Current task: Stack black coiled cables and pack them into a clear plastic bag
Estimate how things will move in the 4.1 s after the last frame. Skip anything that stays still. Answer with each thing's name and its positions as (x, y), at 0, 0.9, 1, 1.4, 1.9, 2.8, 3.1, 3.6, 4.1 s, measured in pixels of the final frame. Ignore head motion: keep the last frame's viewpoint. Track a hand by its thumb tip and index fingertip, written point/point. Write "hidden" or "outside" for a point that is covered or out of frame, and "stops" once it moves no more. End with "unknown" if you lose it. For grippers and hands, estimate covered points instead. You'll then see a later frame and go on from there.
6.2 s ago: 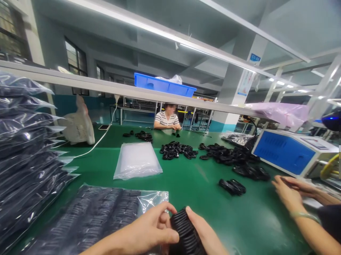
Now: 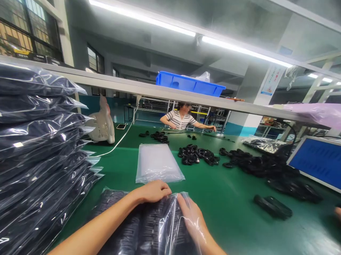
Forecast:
long stack of black coiled cables: (174, 225) (170, 219) (169, 220) (167, 220) (176, 218) (174, 211) (172, 211) stops
clear plastic bag of black cables: (144, 223) (136, 220) (136, 220) (134, 220) (137, 218) (142, 213) (142, 212) (143, 210) (145, 208)
left hand: (170, 192)/(171, 201) (190, 194)/(188, 194) (190, 192)/(187, 193) (188, 190)/(186, 192) (188, 191)/(187, 192) (169, 184)/(167, 188) (170, 187)/(170, 188) (177, 188)/(171, 187) (179, 188)/(174, 185)
right hand: (179, 194)/(174, 202) (180, 191)/(178, 195) (181, 192)/(180, 196) (176, 192)/(176, 199) (182, 241)/(185, 206) (183, 226)/(180, 195) (178, 219)/(180, 194) (173, 221)/(177, 193) (178, 221)/(177, 193)

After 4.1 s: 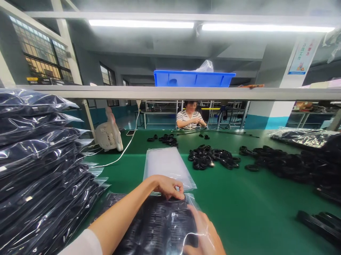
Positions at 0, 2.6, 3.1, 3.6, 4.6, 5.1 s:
long stack of black coiled cables: (180, 227) hidden hidden hidden (180, 239) (180, 237)
clear plastic bag of black cables: (148, 227) hidden (127, 248) stops

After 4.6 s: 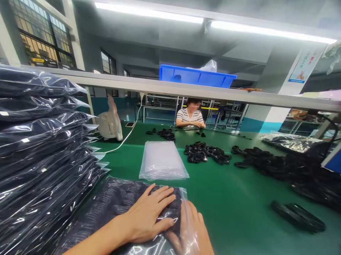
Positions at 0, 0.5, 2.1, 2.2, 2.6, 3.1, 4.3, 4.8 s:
clear plastic bag of black cables: (128, 217) (128, 217) (128, 205) (128, 206) (131, 207) (132, 208) (148, 198) (152, 195)
right hand: (169, 228)/(180, 203) (170, 230)/(178, 200) (179, 190)/(185, 198) (179, 190)/(185, 198) (180, 189)/(184, 198) (181, 190)/(182, 196) (182, 190)/(178, 190) (184, 190)/(182, 191)

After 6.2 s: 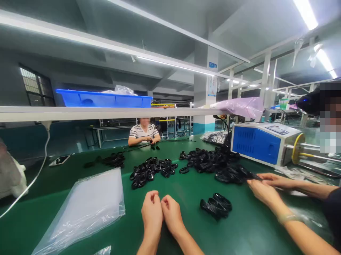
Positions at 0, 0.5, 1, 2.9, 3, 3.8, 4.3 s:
small stack of black coiled cables: hidden (169, 173) (160, 189) (156, 204) stops
black coiled cable: hidden hidden hidden (167, 168) (166, 171) (165, 201) (163, 203)
left hand: (156, 194)/(159, 192) (159, 203)/(160, 200) (154, 193)/(151, 194) (154, 196)/(152, 196) (154, 194)/(151, 194) (160, 194)/(156, 189) (160, 197)/(156, 191)
right hand: (164, 201)/(161, 206) (169, 177)/(169, 173) (162, 190)/(161, 195) (166, 168)/(166, 169) (167, 171)/(168, 173) (168, 198)/(167, 202) (166, 201)/(165, 205)

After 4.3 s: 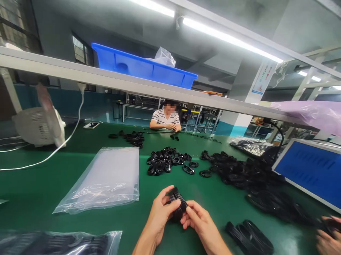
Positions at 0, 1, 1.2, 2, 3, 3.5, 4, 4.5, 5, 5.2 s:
small stack of black coiled cables: (175, 203) (176, 201) (176, 201) (171, 202) (161, 197) (179, 209) (183, 213) (186, 214) (181, 217) (181, 218)
black coiled cable: hidden hidden hidden hidden (171, 171) (193, 198) (202, 217) (195, 214) hidden hidden
left hand: (180, 199)/(174, 187) (178, 195)/(173, 187) (178, 196)/(172, 187) (176, 196)/(170, 191) (168, 191)/(159, 187) (186, 204)/(181, 194) (189, 208)/(183, 194) (189, 209)/(185, 197) (187, 210)/(183, 200) (187, 213)/(182, 201)
right hand: (187, 206)/(183, 207) (187, 205)/(182, 204) (187, 206)/(182, 204) (188, 205)/(186, 203) (170, 171)/(171, 172) (189, 201)/(191, 187) (207, 216)/(204, 209) (198, 213)/(192, 219) (195, 220)/(193, 211) (192, 224)/(189, 207)

